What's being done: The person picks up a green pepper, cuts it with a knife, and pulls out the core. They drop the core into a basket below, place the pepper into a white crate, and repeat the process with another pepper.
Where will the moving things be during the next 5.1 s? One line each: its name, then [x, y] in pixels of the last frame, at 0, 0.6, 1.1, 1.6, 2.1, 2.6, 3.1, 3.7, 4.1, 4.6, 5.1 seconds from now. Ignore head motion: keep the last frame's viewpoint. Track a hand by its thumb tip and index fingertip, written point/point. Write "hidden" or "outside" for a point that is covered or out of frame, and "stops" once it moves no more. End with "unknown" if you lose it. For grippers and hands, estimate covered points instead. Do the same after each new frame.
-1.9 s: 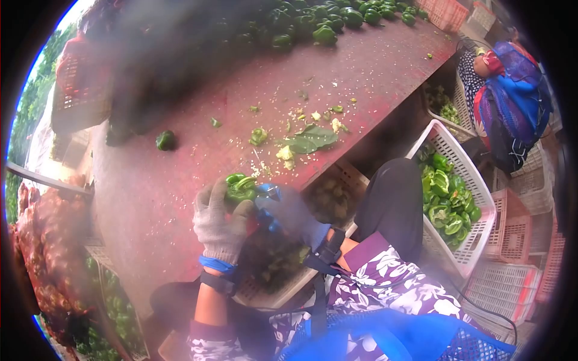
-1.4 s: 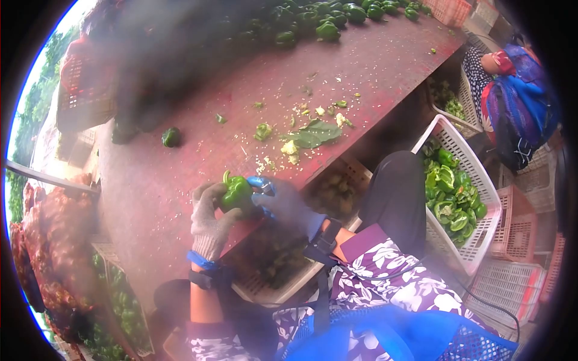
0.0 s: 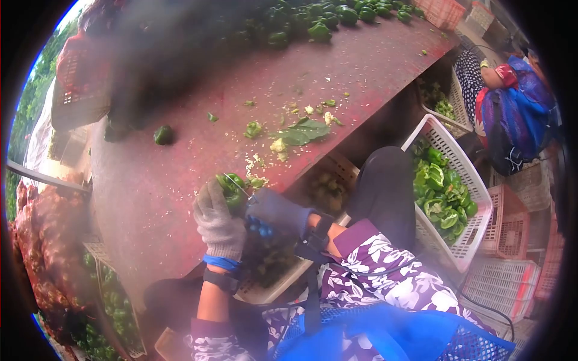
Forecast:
curved knife with wooden handle: [242, 191] [245, 200] [247, 203] [248, 187] [232, 194] [229, 195] [234, 182] [232, 177] [232, 178] [247, 178] [254, 180]
green bell pepper: [231, 192] [231, 194] [228, 188] [216, 201] [210, 202] [209, 201] [211, 212] [231, 209] [230, 208] [223, 209] [225, 204]
left hand: [236, 201]/[216, 177] [239, 207]/[217, 182] [240, 193]/[210, 178] [210, 211]/[188, 201] [204, 219]/[181, 211] [204, 217]/[186, 208] [219, 217]/[203, 206] [224, 220]/[207, 193] [226, 216]/[203, 195] [229, 217]/[202, 199] [216, 211]/[192, 193]
right hand: [245, 216]/[247, 223] [246, 214]/[245, 218] [241, 218]/[243, 222] [241, 203]/[241, 210] [222, 212]/[225, 211] [211, 218]/[213, 197] [222, 212]/[215, 199] [236, 221]/[234, 202] [235, 217]/[232, 194] [238, 208]/[226, 190] [240, 215]/[232, 186]

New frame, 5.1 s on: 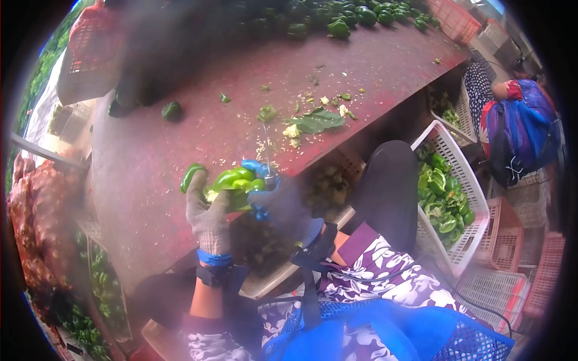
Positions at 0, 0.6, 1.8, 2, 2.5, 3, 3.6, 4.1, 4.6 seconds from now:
curved knife with wooden handle: [268, 162] [284, 166] [311, 164] [308, 192] [419, 185] [357, 173] [335, 164] [322, 168] [314, 192]
green bell pepper: [235, 185] [250, 181] [269, 181] [271, 187] [454, 124] hidden hidden hidden hidden
small dark green pepper: [172, 112] [172, 112] [172, 112] [172, 112] [172, 112] [172, 112] [173, 115] [175, 118] [193, 126]
green pepper piece: [191, 177] [191, 177] [191, 177] [191, 177] [195, 161] [199, 146] hidden hidden hidden
left hand: [224, 191]/[200, 171] [243, 191]/[230, 167] [258, 197]/[259, 182] [258, 196]/[255, 182] [220, 184]/[203, 165] [210, 147]/[196, 142] [200, 90]/[189, 72] [180, 123]/[171, 110] [199, 128]/[188, 118]
right hand: [250, 197]/[244, 167] [266, 192]/[262, 160] [283, 193]/[285, 158] [291, 206]/[289, 171] [444, 158]/[423, 132] [360, 156]/[341, 151] [334, 157]/[314, 156] [319, 161]/[296, 163] [309, 171]/[290, 174]

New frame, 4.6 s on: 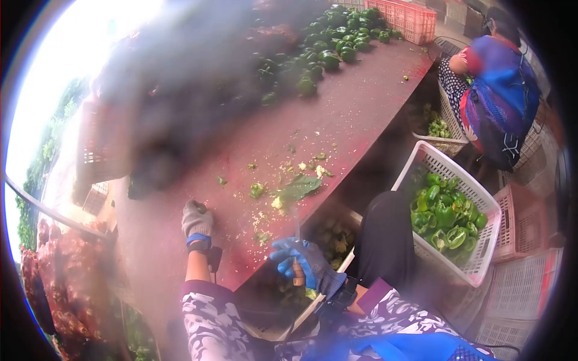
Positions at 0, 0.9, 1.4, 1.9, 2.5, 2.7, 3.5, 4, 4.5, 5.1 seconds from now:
curved knife with wooden handle: [297, 253] [282, 224] [268, 245] [262, 247] [265, 253] [264, 251] [278, 244] [260, 240] [280, 230] [331, 182]
small dark green pepper: [200, 208] [265, 245] [253, 250] [254, 248] [255, 246] [255, 246] [245, 249] [253, 258] [246, 256] [234, 248]
left hand: [205, 210]/[194, 203] [266, 259]/[253, 235] [253, 260]/[244, 237] [252, 258]/[245, 236] [261, 259]/[249, 237] [260, 258]/[247, 236] [252, 257]/[236, 239] [264, 270]/[249, 246] [245, 252]/[231, 236] [221, 247]/[233, 229]
right hand: [288, 238]/[276, 242] [267, 249]/[264, 229] [272, 270]/[273, 271] [271, 273]/[272, 274] [268, 269]/[268, 270] [265, 269]/[262, 269] [264, 251]/[265, 243] [255, 259]/[251, 259] [273, 244]/[259, 243] [346, 194]/[302, 185]

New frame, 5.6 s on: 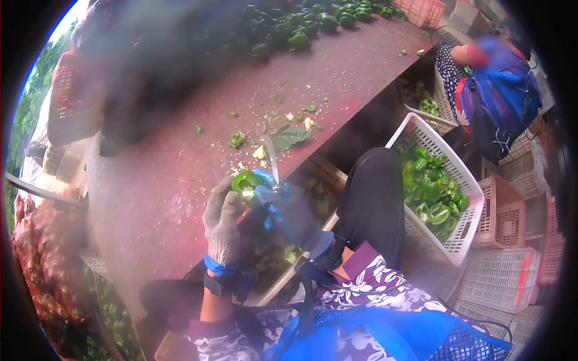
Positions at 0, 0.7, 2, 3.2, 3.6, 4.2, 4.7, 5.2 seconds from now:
curved knife with wooden handle: [275, 171] [264, 200] [274, 176] [287, 132] [284, 136] [307, 144] [271, 207] [249, 208]
small dark green pepper: [246, 184] [249, 202] [262, 208] hidden hidden hidden hidden hidden
large green bell pepper: hidden hidden hidden hidden [122, 132] [172, 149] [218, 188] [226, 202]
left hand: [237, 196]/[239, 181] [244, 209]/[240, 192] [232, 228]/[242, 229] [117, 136]/[111, 126] [130, 132]/[124, 125] [162, 145]/[170, 141] [222, 197]/[209, 172] [230, 221]/[210, 190]
right hand: [260, 189]/[257, 178] [249, 213]/[249, 201] [265, 191]/[251, 200] [295, 138]/[274, 138] [293, 144]/[272, 143] [300, 155]/[280, 164] [255, 198]/[252, 209] [249, 219]/[252, 221]

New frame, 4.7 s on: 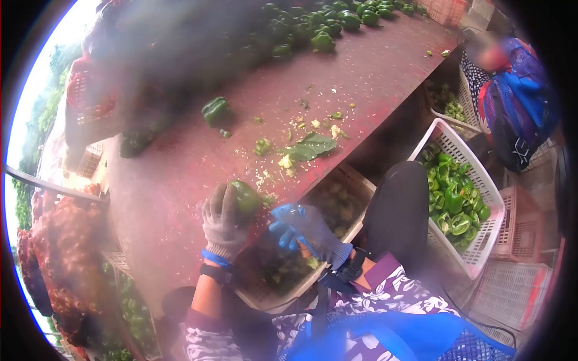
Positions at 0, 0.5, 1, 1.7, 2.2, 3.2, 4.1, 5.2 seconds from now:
curved knife with wooden handle: [296, 221] [275, 219] [263, 223] [262, 221] [263, 219] [265, 214] [251, 229] [238, 224]
large green bell pepper: [243, 200] [252, 215] [247, 222] [250, 220] [248, 219] [240, 219] [233, 225] [228, 244]
left hand: [248, 208]/[234, 185] [255, 234]/[236, 205] [255, 239]/[224, 212] [254, 234]/[229, 211] [262, 229]/[230, 201] [226, 232]/[209, 218] [230, 244]/[208, 232] [228, 250]/[217, 238]
right hand: [281, 212]/[278, 222] [274, 230]/[276, 231] [268, 246]/[270, 248] [268, 241]/[273, 246] [276, 242]/[277, 243] [258, 218]/[257, 230] [234, 245]/[240, 234] [242, 247]/[244, 241]

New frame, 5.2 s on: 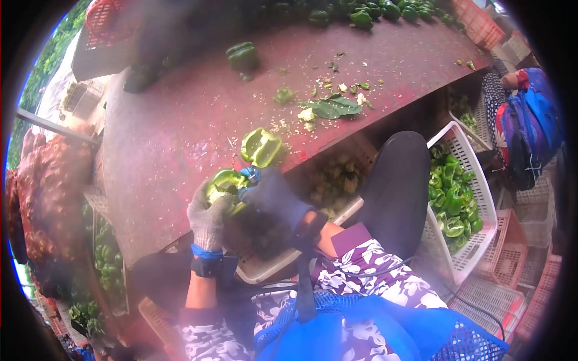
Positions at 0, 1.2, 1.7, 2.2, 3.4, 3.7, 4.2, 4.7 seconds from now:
curved knife with wooden handle: [244, 167] [284, 190] [318, 178] [331, 171] [345, 147] [491, 175] [429, 131] [395, 123]
large green bell pepper: [228, 189] [258, 194] [285, 186] [305, 163] [314, 157] [519, 191] hidden hidden
left hand: [227, 194]/[216, 180] [263, 204]/[236, 183] [209, 199]/[218, 193] [266, 171]/[260, 144] [127, 262]/[132, 246] [123, 256]/[125, 247] [227, 71]/[221, 41] [245, 66]/[236, 49]
right hand: [242, 194]/[245, 188] [276, 207]/[278, 191] [300, 192]/[298, 185] [324, 171]/[301, 168] [332, 197]/[313, 165] [492, 182]/[497, 181] [434, 135]/[412, 110] [393, 126]/[357, 119]

